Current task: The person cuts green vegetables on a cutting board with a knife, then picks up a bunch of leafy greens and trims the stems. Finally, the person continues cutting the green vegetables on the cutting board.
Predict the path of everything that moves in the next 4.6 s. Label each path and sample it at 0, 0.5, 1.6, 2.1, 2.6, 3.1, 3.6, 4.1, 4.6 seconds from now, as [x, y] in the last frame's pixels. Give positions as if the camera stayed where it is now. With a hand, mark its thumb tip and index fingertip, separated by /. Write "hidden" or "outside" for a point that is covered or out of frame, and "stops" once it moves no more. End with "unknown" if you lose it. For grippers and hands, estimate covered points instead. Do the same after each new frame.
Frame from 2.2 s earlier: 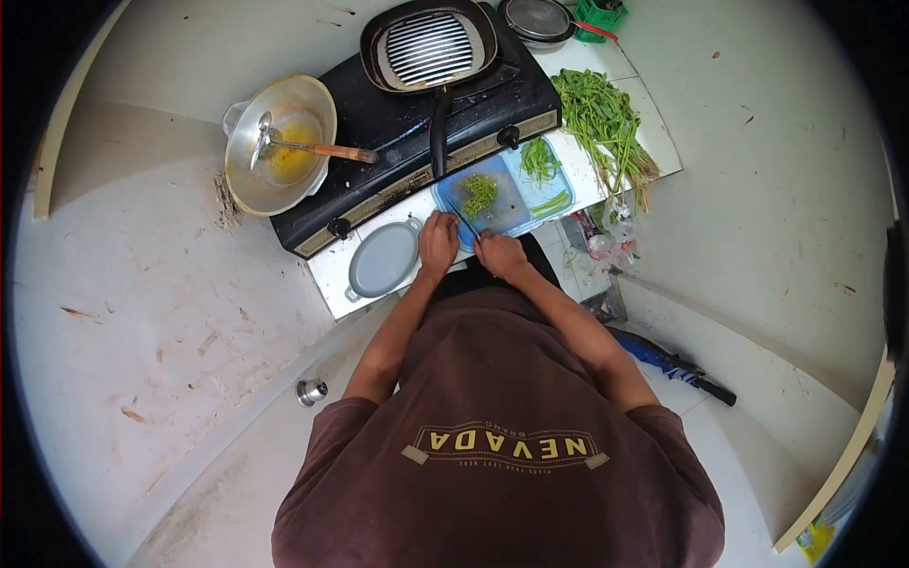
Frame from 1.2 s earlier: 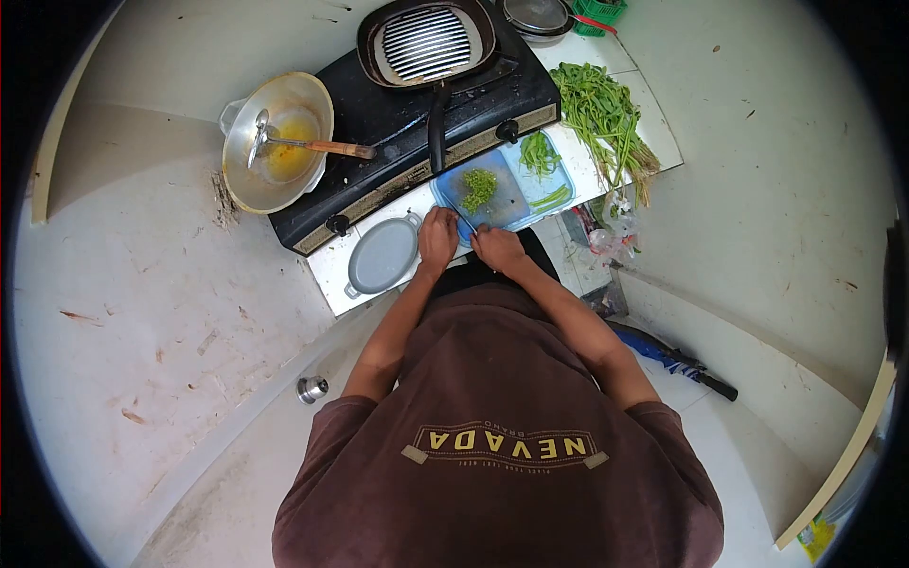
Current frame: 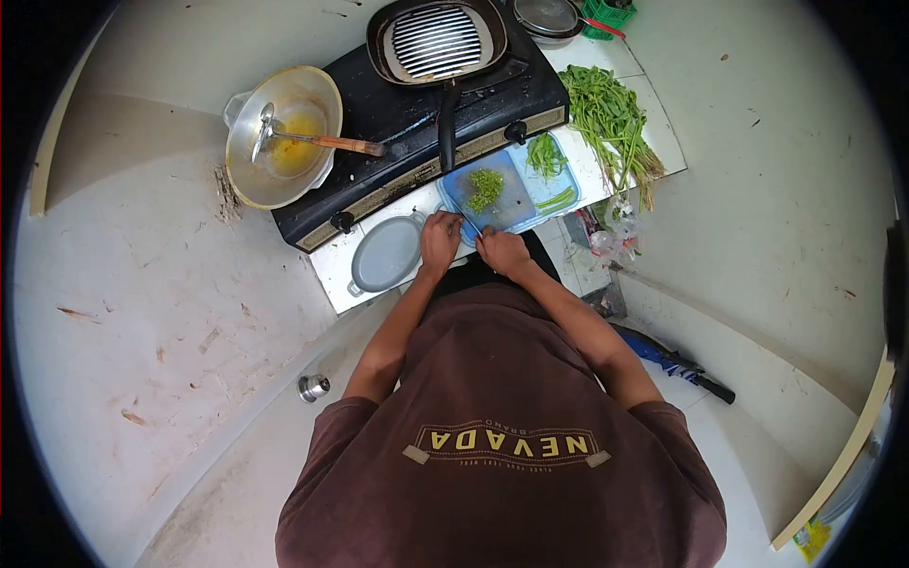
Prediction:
red-handled kitchen knife: [473, 226] [483, 202] [509, 219] [494, 189] [504, 197] [578, 181] [619, 219] [613, 224] [613, 216]
left hand: [457, 220]/[459, 218] [458, 220]/[459, 217] [465, 219]/[464, 195] [464, 238]/[457, 218] [490, 226]/[484, 199] [502, 201]/[497, 178] [550, 195]/[558, 183] [539, 198]/[547, 195] [549, 206]/[555, 201]
right hand: [476, 238]/[491, 239] [487, 218]/[502, 218] [525, 231]/[534, 224] [511, 192]/[518, 184] [528, 201]/[532, 191] [585, 191]/[591, 192] [618, 235]/[620, 240] [613, 242]/[612, 254] [610, 235]/[612, 246]

